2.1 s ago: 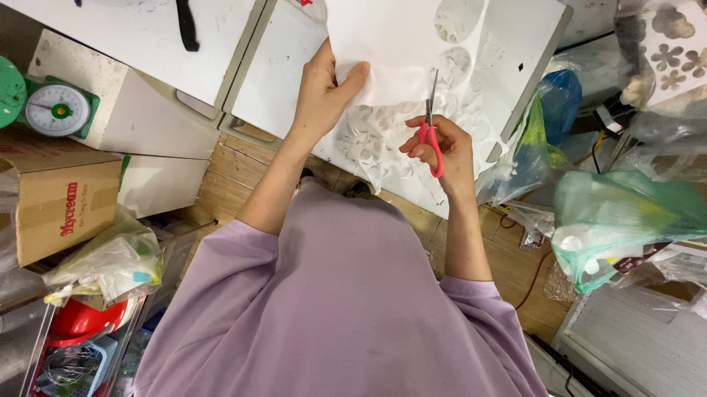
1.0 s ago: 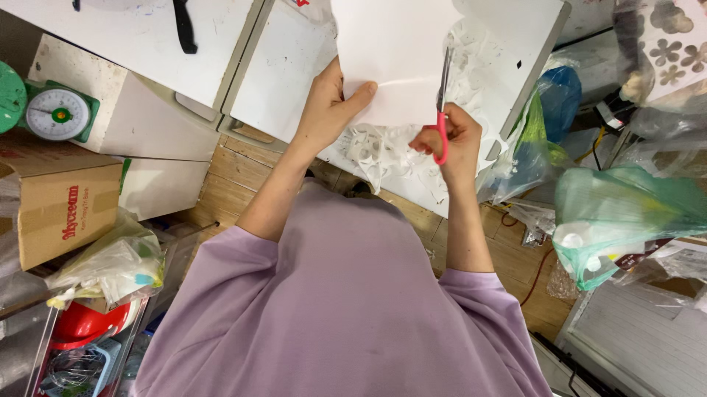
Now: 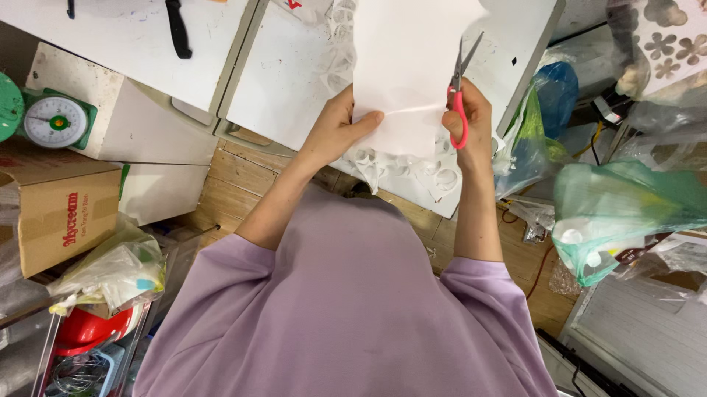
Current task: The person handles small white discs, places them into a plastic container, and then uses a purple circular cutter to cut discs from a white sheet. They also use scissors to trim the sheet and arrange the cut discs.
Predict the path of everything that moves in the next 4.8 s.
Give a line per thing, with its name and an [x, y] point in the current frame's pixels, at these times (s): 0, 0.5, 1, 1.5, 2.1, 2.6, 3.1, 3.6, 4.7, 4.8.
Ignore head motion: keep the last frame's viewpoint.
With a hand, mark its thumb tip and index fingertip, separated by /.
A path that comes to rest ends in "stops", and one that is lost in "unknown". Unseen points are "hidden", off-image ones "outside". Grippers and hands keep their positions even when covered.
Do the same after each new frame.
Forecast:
red-handled scissors: [456, 90] [451, 76] [435, 111] stops
white sheet: [407, 73] [406, 78] [387, 78] [371, 97] [404, 287] outside outside outside outside outside
purple circle punch: hidden hidden hidden hidden [406, 376] [406, 376] [409, 345] [411, 318] outside outside
left hand: [379, 113]/[381, 91] [377, 125]/[377, 108] [362, 123]/[364, 106] [337, 131]/[345, 115] [311, 303]/[347, 296] outside [408, 355]/[423, 344] [409, 322]/[425, 311] outside outside
right hand: [449, 121]/[438, 94] [434, 88]/[440, 91] [430, 124]/[451, 99] [424, 116]/[437, 104] [397, 292]/[418, 295] outside outside outside outside outside

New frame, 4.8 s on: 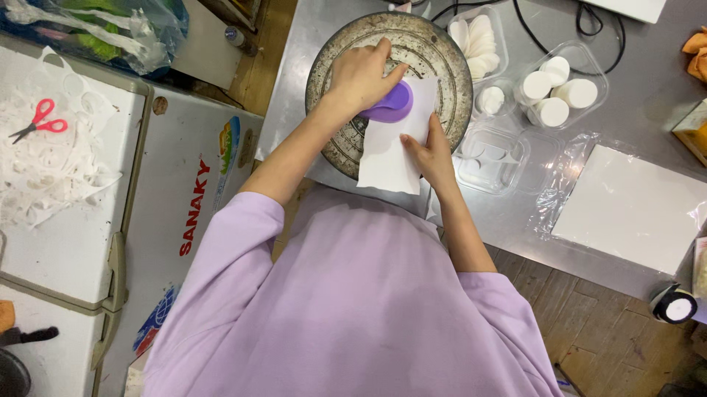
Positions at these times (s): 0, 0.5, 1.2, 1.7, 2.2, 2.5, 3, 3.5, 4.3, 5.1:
white sheet: [398, 137] [395, 146] [389, 152] [411, 130] [466, 119] [449, 87] [429, 98] [412, 100] [416, 104] [423, 58]
purple circle punch: [387, 101] [388, 102] [386, 105] [393, 101] [394, 92] [395, 90] [398, 93] [390, 96] [394, 92] [394, 91]
left hand: [406, 66]/[386, 54] [412, 64]/[397, 70] [380, 76]/[378, 88] [398, 64]/[391, 35] [396, 37]/[385, 23] [398, 37]/[388, 23] [396, 55]/[396, 29] [390, 50]/[363, 22] [386, 55]/[369, 8] [384, 56]/[368, 15]
right hand: [403, 136]/[415, 115] [399, 144]/[412, 119] [393, 153]/[405, 133] [423, 154]/[426, 149] [484, 142]/[488, 134] [463, 117]/[468, 109] [439, 125]/[448, 112] [414, 127]/[421, 105] [427, 154]/[432, 140] [426, 117]/[429, 108]

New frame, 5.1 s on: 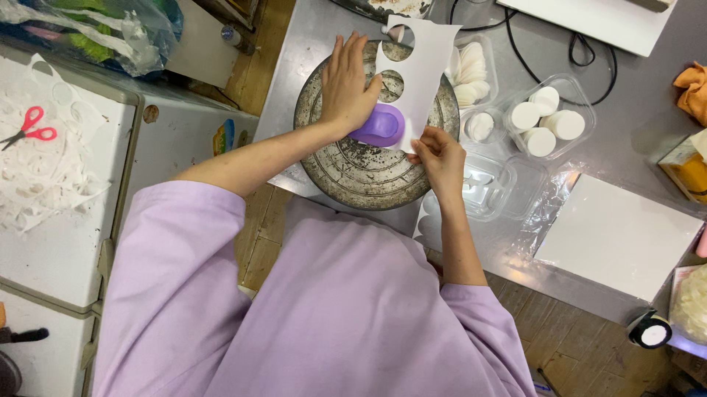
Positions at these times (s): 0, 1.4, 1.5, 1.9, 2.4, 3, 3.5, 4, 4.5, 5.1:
white sheet: [414, 82] [509, 77] [495, 87] [459, 125] [437, 122] [389, 153] [386, 159] [382, 169] [386, 171] [437, 147]
purple circle punch: [379, 125] [334, 221] [334, 221] [334, 221] [361, 169] [367, 159] [373, 169] [399, 115] [401, 110] [407, 142]
left hand: [375, 78]/[359, 37] [468, 82]/[468, 64] [454, 100]/[447, 96] [410, 75]/[400, 67] [401, 72]/[398, 58] [393, 66]/[392, 67] [413, 98]/[388, 93] [391, 99]/[377, 105] [375, 97]/[372, 105] [387, 91]/[388, 58]
right hand: [415, 141]/[419, 130] [495, 149]/[524, 99] [463, 148]/[476, 120] [448, 150]/[451, 147] [429, 145]/[434, 145] [383, 173]/[388, 172] [379, 178]/[383, 177] [378, 186]/[381, 184] [387, 189]/[386, 185] [434, 174]/[437, 178]

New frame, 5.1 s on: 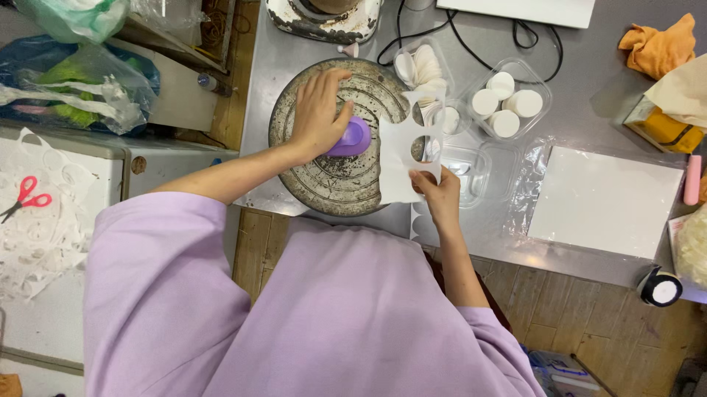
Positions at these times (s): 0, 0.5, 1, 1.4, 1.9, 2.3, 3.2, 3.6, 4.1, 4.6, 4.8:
white sheet: [410, 147] [390, 115] [374, 124] [364, 146] [362, 153] [361, 153] [409, 141] [404, 128] [398, 127] [396, 125] [403, 127]
purple circle punch: [349, 136] [335, 146] [336, 137] [341, 132] [349, 112] [347, 123] [329, 147] [328, 142] stops
left hand: [351, 103]/[346, 73] [346, 97]/[346, 75] [343, 93]/[345, 74] [346, 96]/[343, 79] [343, 100]/[345, 95] [337, 103]/[347, 104] [361, 94]/[348, 103] [358, 95]/[347, 103] [357, 97]/[345, 98] stops
right hand: [412, 172]/[416, 175] [397, 141]/[401, 138] [379, 149]/[383, 140] [362, 167]/[372, 141] [360, 173]/[374, 151] [359, 171]/[373, 153] [412, 162]/[422, 153] [406, 154]/[412, 143] stops

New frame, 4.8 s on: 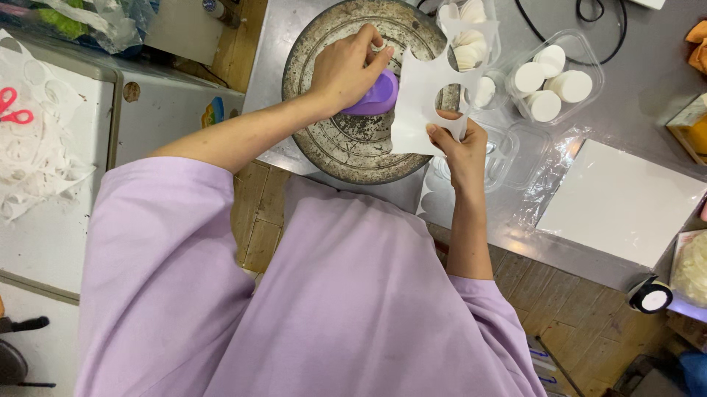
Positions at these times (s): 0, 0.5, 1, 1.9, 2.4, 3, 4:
white sheet: [433, 93] [423, 90] [389, 100] [385, 109] [386, 98] [410, 79] [400, 68]
left hand: [390, 50]/[376, 46] [389, 50]/[375, 42] [381, 48]/[377, 39] [367, 53]/[365, 67] [359, 53]/[360, 67] [378, 54]/[372, 36] [379, 56]/[372, 43]
right hand: [430, 126]/[434, 114] [424, 125]/[427, 114] [387, 124]/[396, 113] [383, 128]/[399, 119] [386, 121]/[402, 111] [408, 111]/[420, 103] [384, 133]/[401, 111]

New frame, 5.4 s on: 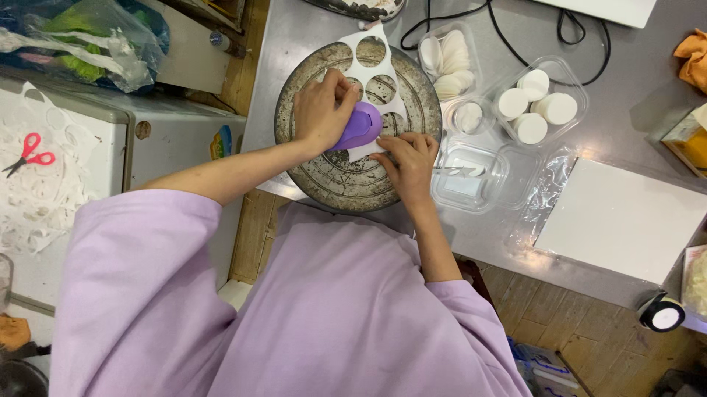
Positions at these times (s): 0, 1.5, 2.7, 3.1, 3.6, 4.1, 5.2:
white sheet: [373, 93] [431, 92] [45, 187] stops
purple circle punch: [358, 126] [346, 129] [346, 129] [371, 128] [359, 118] [394, 106] [389, 112]
left hand: [358, 89]/[346, 93] [343, 150]/[381, 142] [112, 168]/[92, 161] [233, 152]/[220, 126] [308, 170]/[293, 148] [331, 170]/[319, 146] [366, 150]/[359, 120]
right hand: [371, 155]/[381, 142] [413, 158]/[424, 158] [261, 166]/[258, 154] [396, 134]/[369, 109] [360, 117]/[362, 83] [412, 83]/[411, 59] [406, 91]/[401, 67]

